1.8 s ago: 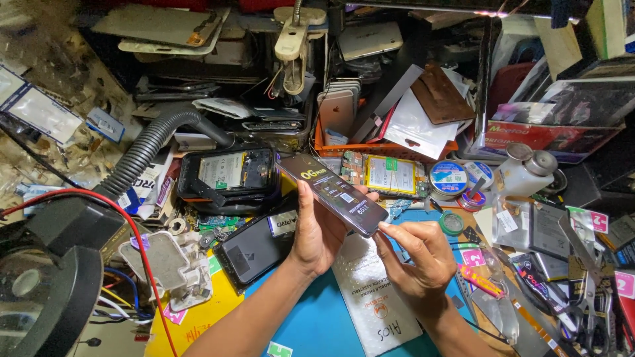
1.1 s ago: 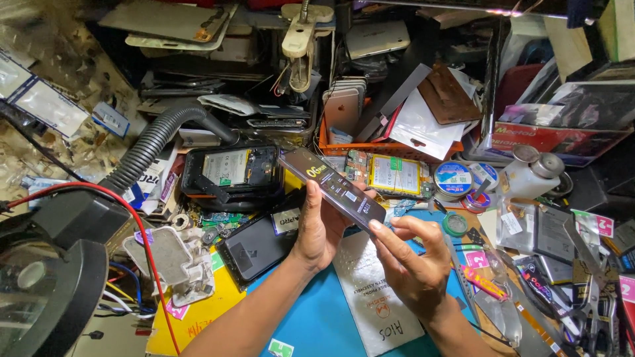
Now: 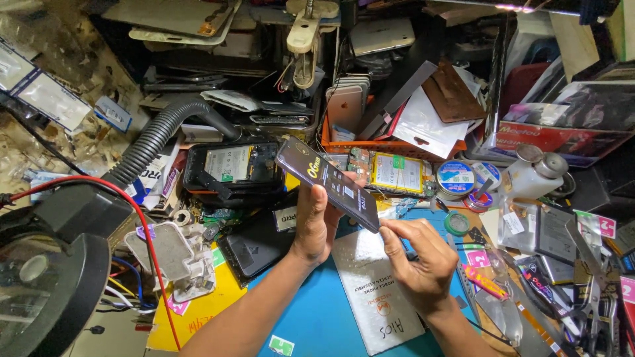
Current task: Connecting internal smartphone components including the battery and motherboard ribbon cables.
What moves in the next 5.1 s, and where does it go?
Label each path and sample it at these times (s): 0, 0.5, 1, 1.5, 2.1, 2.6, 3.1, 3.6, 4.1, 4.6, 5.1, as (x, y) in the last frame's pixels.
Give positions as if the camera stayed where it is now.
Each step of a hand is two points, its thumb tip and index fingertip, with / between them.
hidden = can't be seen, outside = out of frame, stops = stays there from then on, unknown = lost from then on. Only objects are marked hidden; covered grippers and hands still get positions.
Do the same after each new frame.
smartphone with OG Plus screen film: (329, 183) (345, 188) (364, 207) (361, 211) (353, 205) (346, 201) (343, 198) (341, 198) (340, 197) (336, 196) (341, 199)
left hand: (318, 191)/(333, 165) (348, 197)/(347, 172) (359, 200)/(370, 193) (350, 194)/(372, 202) (333, 180)/(374, 201) (329, 180)/(363, 198) (329, 180)/(358, 198) (332, 181)/(354, 196) (326, 179)/(352, 190) (331, 180)/(344, 185) (340, 186)/(344, 185)
right hand: (383, 232)/(383, 223) (371, 235)/(369, 233) (373, 238)/(375, 225) (375, 246)/(362, 229) (362, 266)/(348, 258) (337, 273)/(343, 237) (343, 259)/(344, 239) (344, 259)/(345, 230) (347, 255)/(349, 246) (348, 251)/(349, 241) (363, 241)/(363, 233)

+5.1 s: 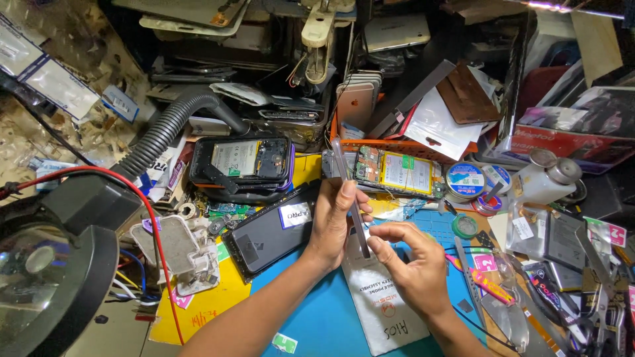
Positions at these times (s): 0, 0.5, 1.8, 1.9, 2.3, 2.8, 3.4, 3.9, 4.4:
left hand: (350, 184)/(353, 183) (353, 186)/(359, 187) (339, 179)/(357, 184) stops
right hand: (371, 241)/(371, 233) (373, 239)/(367, 236) (355, 253)/(358, 233) (356, 253)/(358, 240) (356, 254)/(358, 248) (357, 252)/(358, 239) (354, 252)/(356, 229) stops

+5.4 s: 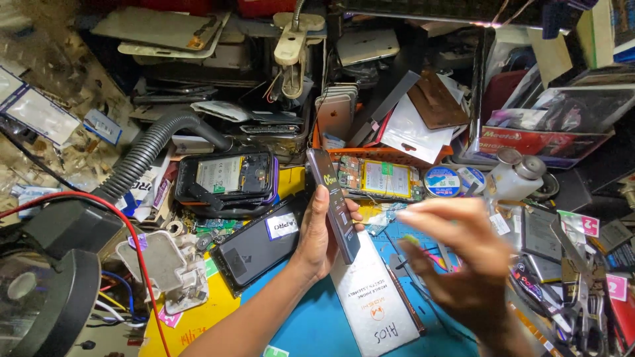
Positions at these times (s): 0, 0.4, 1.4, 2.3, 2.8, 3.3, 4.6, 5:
smartphone with OG Plus screen film: (333, 204) (344, 194) (344, 200) (343, 197) (343, 197) (342, 197) (340, 195) (360, 207)
left hand: (321, 187)/(347, 198) (337, 183)/(357, 191) (335, 186)/(354, 189) (332, 185)/(351, 191) (330, 184)/(354, 194) (330, 185)/(358, 197) (313, 178)/(363, 183) (329, 183)/(384, 184)
right hand: (423, 241)/(428, 216) (352, 257)/(350, 232) (353, 254)/(357, 236) (354, 253)/(354, 239) (352, 254)/(355, 240) (352, 259)/(356, 248) (361, 260)/(373, 254) (388, 227)/(370, 214)

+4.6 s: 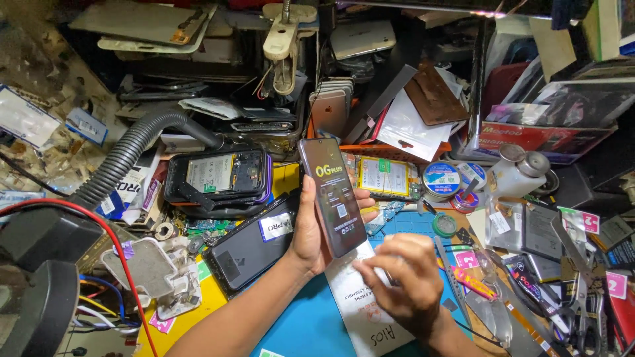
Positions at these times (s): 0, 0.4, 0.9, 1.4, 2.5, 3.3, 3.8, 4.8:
smartphone with OG Plus screen film: (333, 196) (354, 209) (356, 207) (356, 206) (353, 207) (353, 207) (367, 211) (370, 216)
left hand: (306, 180)/(357, 183) (322, 185)/(379, 184) (322, 185)/(367, 184) (321, 189)/(361, 184) (315, 190)/(351, 179) (315, 190)/(352, 179) (384, 234)/(351, 174) (377, 220)/(356, 178)
right hand: (355, 264)/(368, 258) (383, 229)/(365, 216) (374, 238)/(369, 210) (358, 250)/(368, 209) (363, 258)/(371, 203) (383, 236)/(375, 209) (396, 229)/(386, 215) (390, 236)/(384, 214)

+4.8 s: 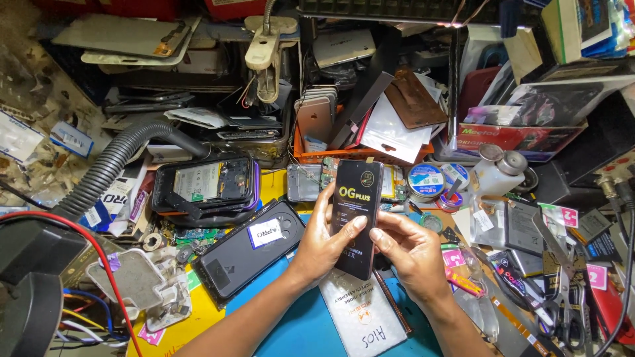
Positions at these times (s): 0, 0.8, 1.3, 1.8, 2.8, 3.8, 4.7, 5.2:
smartphone with OG Plus screen film: (355, 217) (357, 215) (370, 221) (373, 225) (372, 223) (372, 222) (369, 220) (373, 225)
left hand: (361, 220)/(341, 180) (368, 228)/(341, 176) (386, 257)/(352, 186) (382, 257)/(357, 188) (380, 258)/(357, 189) (376, 253)/(356, 187) (377, 253)/(358, 185) (389, 256)/(359, 184)
right hand: (375, 235)/(370, 214) (385, 225)/(379, 209) (414, 216)/(413, 198) (414, 217)/(414, 207) (422, 217)/(417, 201) (420, 210)/(410, 207) (412, 214)/(409, 198) (427, 201)/(411, 197)

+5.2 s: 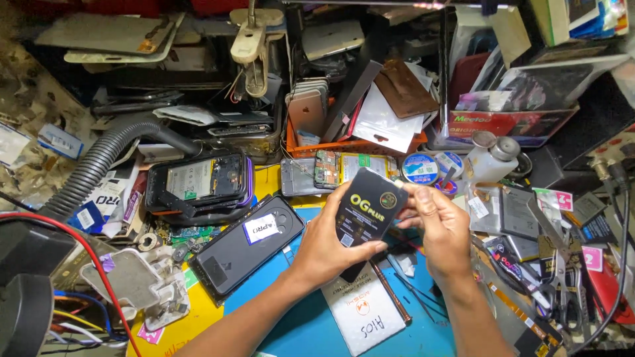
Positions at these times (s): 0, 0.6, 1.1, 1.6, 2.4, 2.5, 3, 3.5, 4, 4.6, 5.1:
smartphone with OG Plus screen film: (366, 215) (374, 203) (335, 275) (341, 284) stops
opened phone with yellow-edged battery: (354, 168) (354, 168) (354, 168) (354, 168) (354, 171) (355, 171) (357, 178) (355, 193) (353, 193) (354, 196) (342, 181)
left hand: (383, 246)/(351, 176) (352, 212)/(348, 176) (423, 338)/(407, 305) (365, 258)/(376, 230) (310, 195)/(312, 180) (311, 196)/(314, 181) (314, 196)/(311, 183) (320, 194)/(337, 146) (327, 194)/(345, 150) (331, 197)/(348, 154) (352, 215)/(344, 154)
right hand: (420, 189)/(404, 186) (354, 238)/(402, 170) (332, 310)/(349, 235) (334, 316)/(347, 261) (370, 199)/(364, 159) (369, 198)/(365, 157) (366, 209)/(370, 162) (354, 236)/(370, 172) (344, 232)/(353, 168) (346, 232)/(357, 170) (362, 221)/(370, 169)

